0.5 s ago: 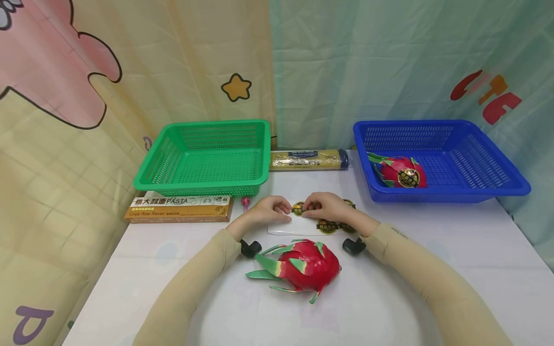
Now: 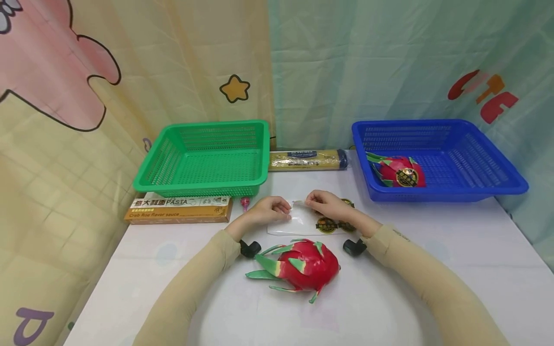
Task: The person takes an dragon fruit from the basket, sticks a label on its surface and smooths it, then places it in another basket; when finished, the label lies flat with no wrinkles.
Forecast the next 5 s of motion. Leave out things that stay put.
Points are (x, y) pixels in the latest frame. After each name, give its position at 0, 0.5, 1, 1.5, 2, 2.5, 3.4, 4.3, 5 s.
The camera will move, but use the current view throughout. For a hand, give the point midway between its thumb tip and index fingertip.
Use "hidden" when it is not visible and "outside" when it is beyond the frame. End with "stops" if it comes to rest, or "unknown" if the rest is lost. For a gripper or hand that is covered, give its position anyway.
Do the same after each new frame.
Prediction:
round gold and black label: (300, 204) (301, 198) (298, 222) (317, 264) (328, 274) (323, 268) stops
left hand: (288, 215) (289, 205) (292, 224) (306, 271) (310, 277) (316, 258) stops
right hand: (305, 205) (306, 199) (306, 232) (325, 263) (335, 274) (331, 271) (333, 270) (333, 272) (323, 256)

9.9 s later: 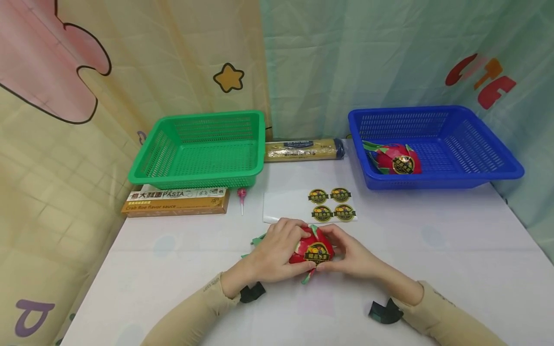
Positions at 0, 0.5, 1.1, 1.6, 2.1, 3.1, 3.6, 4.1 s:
left hand: (309, 252) (309, 249) (310, 241) (309, 240) (309, 240) (311, 249) stops
right hand: (315, 251) (318, 247) (319, 239) (316, 244) (321, 243) (318, 245) stops

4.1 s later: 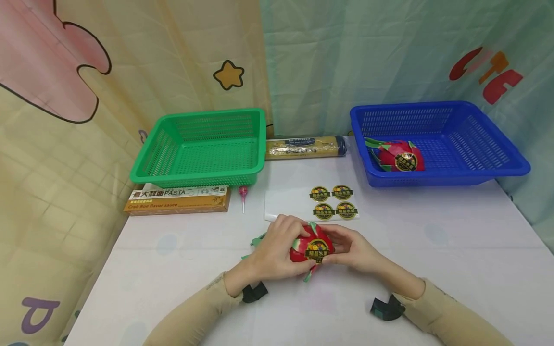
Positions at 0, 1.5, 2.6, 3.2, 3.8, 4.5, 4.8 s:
red dragon fruit with green tips: (306, 246) (306, 246) (305, 246) (313, 236) (373, 205) (475, 131) (460, 134)
round gold and black label: (317, 251) (317, 253) (317, 252) (328, 241) (391, 216) (489, 146) (467, 144)
left hand: (310, 252) (310, 243) (306, 250) (313, 237) (370, 204) (374, 163) (369, 164)
right hand: (318, 245) (318, 239) (316, 245) (326, 234) (388, 208) (495, 133) (474, 132)

